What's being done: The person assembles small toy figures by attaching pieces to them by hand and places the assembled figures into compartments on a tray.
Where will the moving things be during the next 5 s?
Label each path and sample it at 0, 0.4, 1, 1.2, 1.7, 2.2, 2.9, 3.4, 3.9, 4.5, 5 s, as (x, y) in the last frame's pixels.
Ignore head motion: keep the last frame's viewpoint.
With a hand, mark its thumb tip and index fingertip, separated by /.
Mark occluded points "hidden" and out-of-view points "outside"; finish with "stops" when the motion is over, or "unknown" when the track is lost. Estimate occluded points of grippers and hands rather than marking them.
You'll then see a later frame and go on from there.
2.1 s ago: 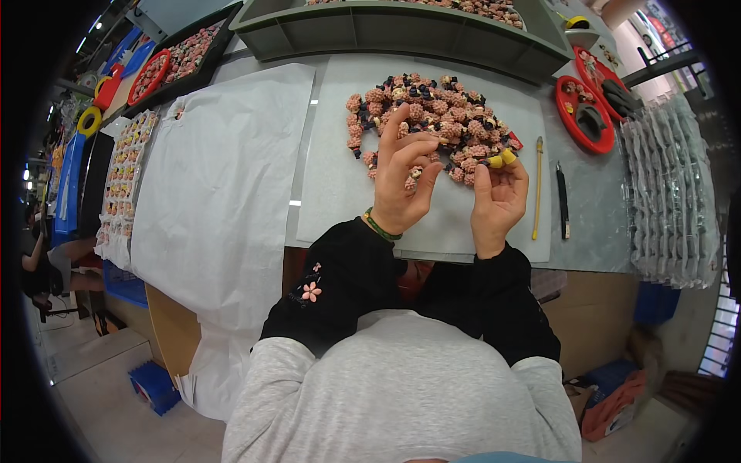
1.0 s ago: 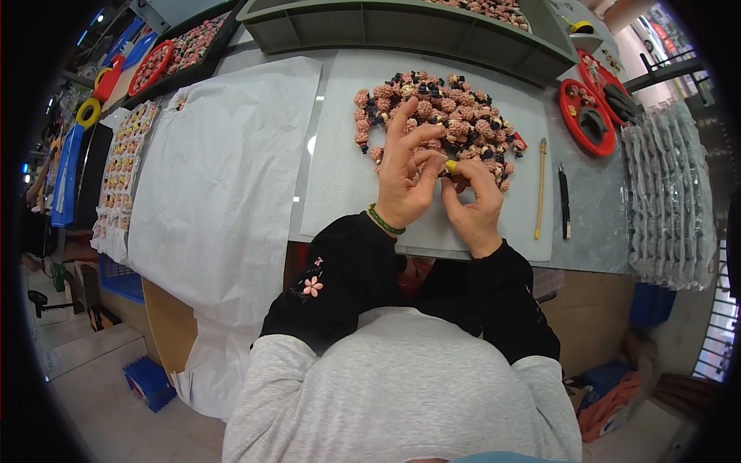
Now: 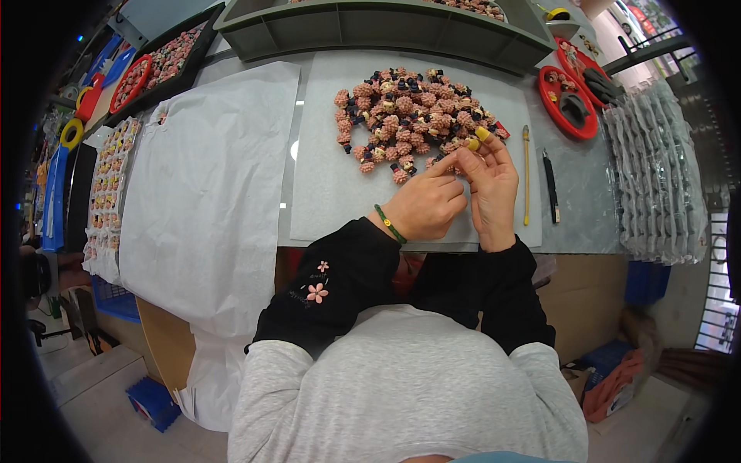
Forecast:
pink-haired toy figure: hidden hidden hidden hidden hidden (401, 169) (411, 155) (418, 146) hidden hidden (409, 152)
pink-haired toy figure: (459, 166) (451, 168) (448, 166) (448, 167) (450, 166) (429, 163) (451, 147) (484, 135) (445, 146) (439, 147) (436, 150)
left hand: (449, 206)/(449, 207) (449, 204)/(449, 206) (450, 204)/(451, 204) (451, 205)/(454, 202) (448, 194)/(454, 196) (413, 152)/(416, 140) (428, 154)/(425, 142) (408, 133)/(418, 117) (415, 135)/(434, 130) (433, 151)/(438, 136) (430, 154)/(430, 131)
right hand: (465, 151)/(477, 130) (460, 158)/(475, 134) (460, 159)/(476, 132) (460, 159)/(476, 133) (464, 157)/(480, 132) (445, 169)/(444, 148) (437, 167)/(445, 153) (468, 141)/(484, 125) (468, 136)/(462, 119) (447, 156)/(451, 137) (448, 161)/(465, 136)

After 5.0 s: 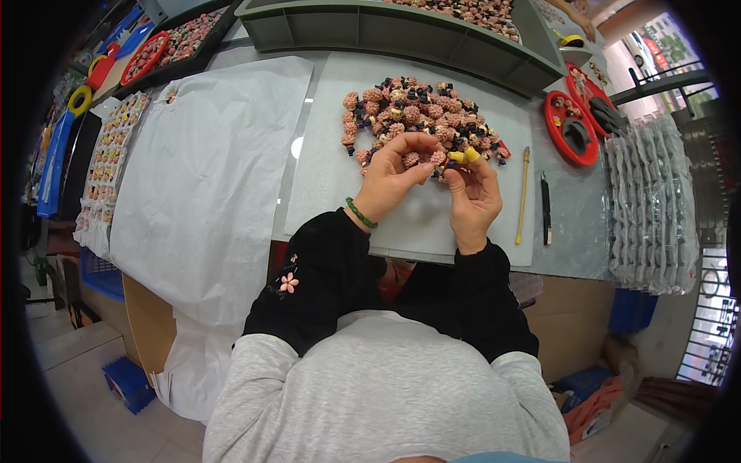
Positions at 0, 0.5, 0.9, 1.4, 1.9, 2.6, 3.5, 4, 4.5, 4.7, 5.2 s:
pink-haired toy figure: (411, 161) (419, 152) hidden hidden hidden hidden (187, 95) stops
pink-haired toy figure: (441, 161) (449, 163) (445, 164) hidden hidden hidden (185, 100) stops
pink-haired toy figure: hidden hidden hidden hidden hidden hidden (392, 116) (428, 185) (409, 187) (400, 189) (404, 192)
pink-haired toy figure: hidden hidden hidden hidden hidden hidden hidden hidden hidden (447, 132) (431, 179)
white tissue paper sheet: (204, 185) (204, 185) (204, 185) (204, 185) (204, 185) (229, 181) (201, 194) stops
left hand: (432, 165)/(435, 143) (430, 162)/(436, 135) (440, 176)/(452, 150) (449, 124)/(444, 88) (194, 78)/(182, 75) (209, 92)/(188, 86) (387, 118)/(386, 111) (417, 190)/(425, 166) (403, 176)/(412, 164) (398, 173)/(410, 166) (417, 174)/(427, 164)
right hand: (449, 174)/(468, 151) (454, 172)/(466, 157) (450, 171)/(457, 164) (472, 167)/(462, 154) (465, 172)/(454, 162) (454, 174)/(446, 166) (435, 172)/(440, 157) (433, 202)/(444, 186) (451, 143)/(459, 127) (444, 136)/(453, 121) (438, 196)/(444, 182)

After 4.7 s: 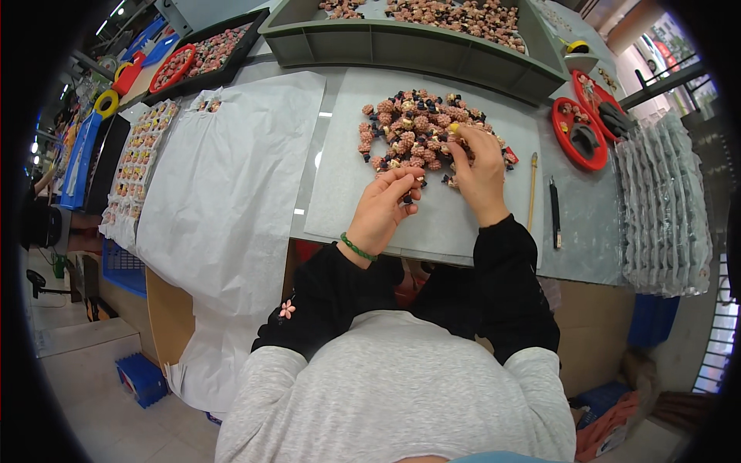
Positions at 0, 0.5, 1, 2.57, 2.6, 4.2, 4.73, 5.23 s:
pink-haired toy figure: (454, 139) (439, 181) (439, 192) hidden hidden hidden hidden hidden
left hand: (408, 177)/(420, 171) (426, 177)/(436, 168) (428, 195)/(440, 176) (243, 63)/(236, 53) (232, 74)/(226, 65) outside (202, 33)/(202, 28) (209, 41)/(210, 38)
right hand: (452, 142)/(458, 128) (445, 197)/(450, 184) (449, 203)/(461, 181) (451, 216)/(449, 208) (450, 217)/(448, 210) (309, 370)/(275, 337) (307, 385)/(249, 303) (286, 368)/(247, 324)

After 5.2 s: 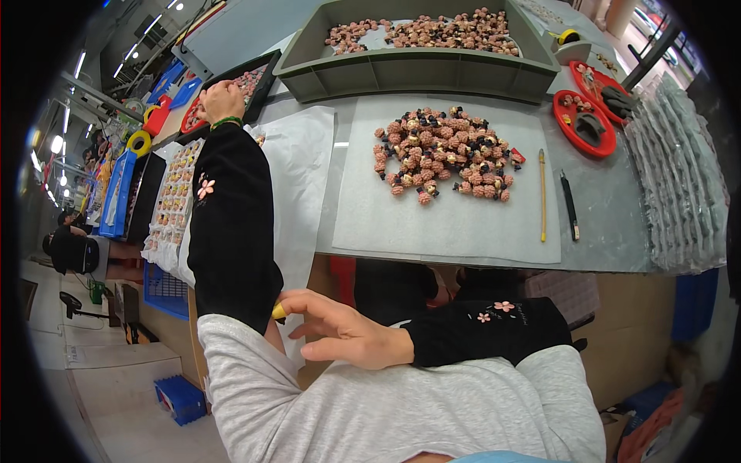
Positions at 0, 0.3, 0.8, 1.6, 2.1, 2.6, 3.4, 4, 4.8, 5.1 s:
pink-haired toy figure: hidden hidden hidden hidden (385, 179) (383, 182) (435, 209) (416, 209) hidden hidden
white tissue paper sheet: (289, 206) (289, 206) (289, 206) (236, 210) (259, 217) stops
left hand: (231, 85)/(230, 83) (234, 92)/(235, 89) (252, 97)/(253, 94) (295, 114)/(294, 111) (340, 116)/(340, 105) (403, 194)/(392, 180) (434, 215)/(439, 199) (414, 208)/(424, 198) (426, 202)/(434, 203) (446, 206)/(447, 190)
right hand: (307, 355)/(275, 316) (311, 370)/(288, 359) (310, 350)/(306, 339) (291, 342)/(290, 323) (361, 305)/(351, 291) (456, 247)/(459, 230) (452, 228)/(462, 209) (465, 196)/(455, 179) (444, 217)/(448, 203) (465, 210)/(480, 183)

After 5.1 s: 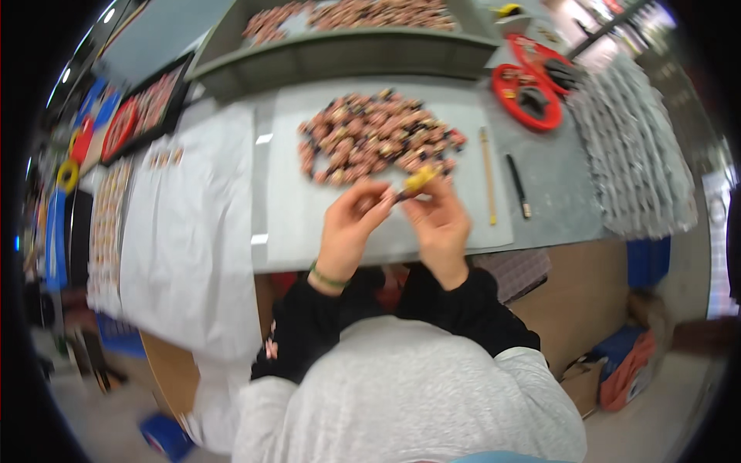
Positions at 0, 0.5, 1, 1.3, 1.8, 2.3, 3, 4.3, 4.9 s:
pink-haired toy figure: hidden (360, 202) hidden hidden hidden hidden (192, 156) stops
pink-haired toy figure: (395, 196) (400, 190) (394, 190) (400, 184) hidden hidden (190, 161) stops
pink-haired toy figure: hidden hidden hidden hidden hidden hidden (342, 140) (384, 204) (360, 199)
white tissue paper sheet: (189, 243) (189, 243) (189, 243) (189, 243) (189, 243) (164, 245) (186, 247) stops
left hand: (385, 204)/(385, 185) (399, 199)/(396, 174) (396, 197)/(396, 169) (415, 185)/(411, 152) (192, 118)/(180, 109) (209, 149)/(191, 144) (341, 144)/(335, 129) (376, 202)/(382, 182) (351, 194)/(363, 181)
right hand: (406, 204)/(421, 174) (412, 200)/(426, 166) (412, 197)/(414, 182) (449, 175)/(430, 169) (407, 208)/(404, 206) (402, 211)/(401, 209) (401, 212)/(400, 207) (390, 219)/(399, 197) (390, 158)/(397, 152)

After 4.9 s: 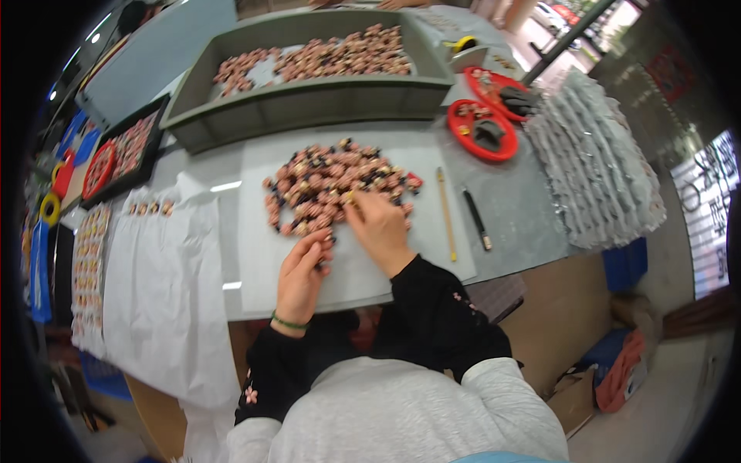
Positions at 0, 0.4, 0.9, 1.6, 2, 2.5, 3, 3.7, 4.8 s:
pink-haired toy figure: (324, 249) hidden hidden (297, 244) (239, 224) (193, 207) (165, 196) hidden (181, 202)
pink-haired toy figure: (346, 205) (334, 232) (351, 227) (359, 221) (345, 224) hidden hidden hidden (180, 208)
pink-haired toy figure: hidden hidden hidden hidden (352, 241) (361, 236) (361, 238) (359, 243) (349, 219)
white tissue paper sheet: (166, 295) (166, 295) (166, 295) (166, 295) (166, 295) (166, 295) (166, 295) (143, 297) (161, 298)
left hand: (315, 245)/(326, 232) (324, 227)/(330, 220) (337, 238)/(337, 222) (329, 236)/(330, 210) (342, 239)/(338, 213) (325, 211)/(313, 179) (177, 188)/(163, 181) (206, 208)/(185, 189) (339, 228)/(342, 213)
right hand: (351, 208)/(356, 201) (343, 241)/(342, 228) (353, 235)/(359, 213) (359, 231)/(365, 208) (355, 236)/(358, 224) (373, 220)/(359, 217) (371, 222)/(356, 219) (365, 227)/(353, 227) (358, 226)/(360, 209)

